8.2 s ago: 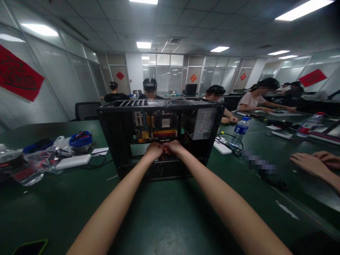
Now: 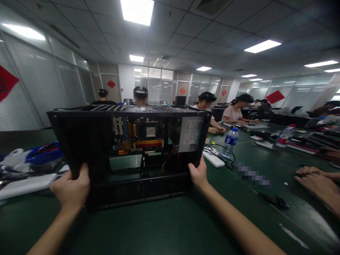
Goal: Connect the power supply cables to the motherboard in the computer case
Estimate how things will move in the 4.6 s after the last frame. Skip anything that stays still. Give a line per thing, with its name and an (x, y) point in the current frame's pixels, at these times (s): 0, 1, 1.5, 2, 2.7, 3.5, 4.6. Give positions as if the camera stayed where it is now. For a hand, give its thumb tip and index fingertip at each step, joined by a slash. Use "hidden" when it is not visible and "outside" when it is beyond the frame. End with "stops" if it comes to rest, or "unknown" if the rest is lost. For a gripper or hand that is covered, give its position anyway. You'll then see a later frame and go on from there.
black open computer case: (134, 152) (140, 156) (144, 154) stops
multicolored power cable bundle with connector: (168, 162) (168, 162) (164, 161) (161, 162) (155, 163) (152, 162) (160, 171)
left hand: (88, 168)/(81, 182) (88, 170)/(83, 180) (135, 186)/(135, 180) (136, 187)/(136, 182) (141, 171)/(142, 166) (149, 145)/(154, 155) (159, 169)/(168, 149)
right hand: (190, 164)/(191, 151) (191, 162)/(199, 149) (151, 179)/(152, 177) unknown

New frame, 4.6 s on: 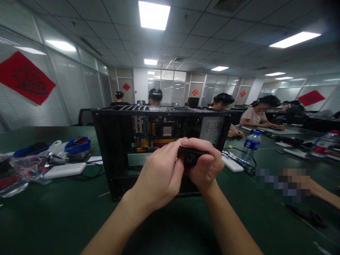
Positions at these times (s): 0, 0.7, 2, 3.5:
multicolored power cable bundle with connector: (189, 156) (166, 158) (165, 160) (171, 157)
left hand: (181, 159)/(188, 143) (161, 151)/(163, 159) (163, 154)/(160, 158) (164, 156)/(163, 162)
right hand: (205, 159)/(182, 146) (168, 145)/(169, 150) (169, 149)/(171, 156) (175, 144)/(175, 148)

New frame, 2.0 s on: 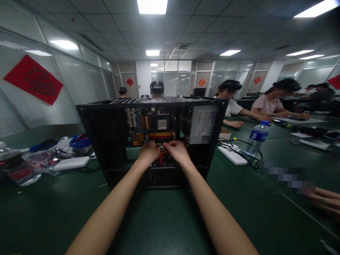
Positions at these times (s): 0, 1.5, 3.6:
multicolored power cable bundle with connector: (162, 154) (168, 150) (164, 147)
left hand: (159, 147)/(157, 152) (160, 150)/(159, 156) (156, 137)/(155, 145)
right hand: (163, 143)/(167, 150) (169, 137)/(170, 141) (177, 152)/(175, 148)

